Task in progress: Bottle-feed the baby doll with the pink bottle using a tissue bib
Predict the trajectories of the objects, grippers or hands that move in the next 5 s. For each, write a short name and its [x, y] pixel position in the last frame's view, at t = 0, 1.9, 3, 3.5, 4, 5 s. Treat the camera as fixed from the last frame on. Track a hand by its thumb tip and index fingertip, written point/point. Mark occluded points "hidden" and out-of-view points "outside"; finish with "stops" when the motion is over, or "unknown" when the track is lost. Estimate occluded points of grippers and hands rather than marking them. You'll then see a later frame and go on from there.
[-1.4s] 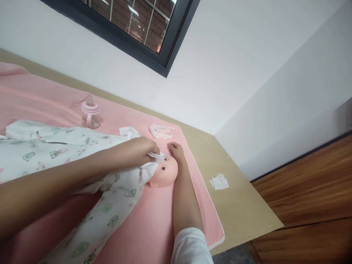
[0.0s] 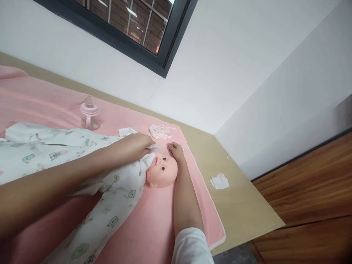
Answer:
pink baby bottle: [90, 115] [90, 115] [85, 112] [89, 107] [92, 102] [148, 127]
white tissue: [153, 148] [170, 135] [163, 131] [164, 131] [164, 131] hidden
left hand: [148, 149]/[144, 152] [96, 90]/[81, 79] [92, 112]/[90, 107] unknown
right hand: [170, 146]/[167, 145] [178, 125]/[179, 121] [173, 132]/[172, 129] [182, 147]/[182, 142] [180, 147]/[185, 143] [156, 130]/[170, 108]

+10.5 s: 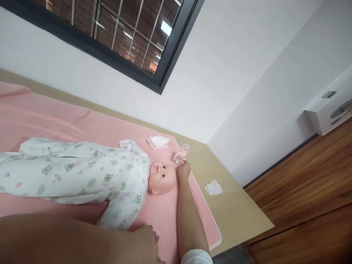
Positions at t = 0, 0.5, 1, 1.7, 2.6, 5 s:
pink baby bottle: [181, 154] [181, 154] [181, 154] [181, 154] [181, 153] [181, 137]
left hand: outside outside outside outside/[151, 263] outside/[149, 263] unknown
right hand: [183, 164]/[183, 161] [181, 167]/[181, 163] [181, 166]/[181, 163] [181, 166]/[180, 164] [180, 166]/[179, 165] [175, 145]/[180, 136]

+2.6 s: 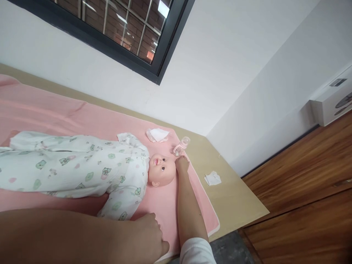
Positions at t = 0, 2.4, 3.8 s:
pink baby bottle: [181, 146] [181, 129] [151, 136]
right hand: [180, 159]/[179, 157] [175, 137]/[180, 129] [148, 138]/[153, 126]

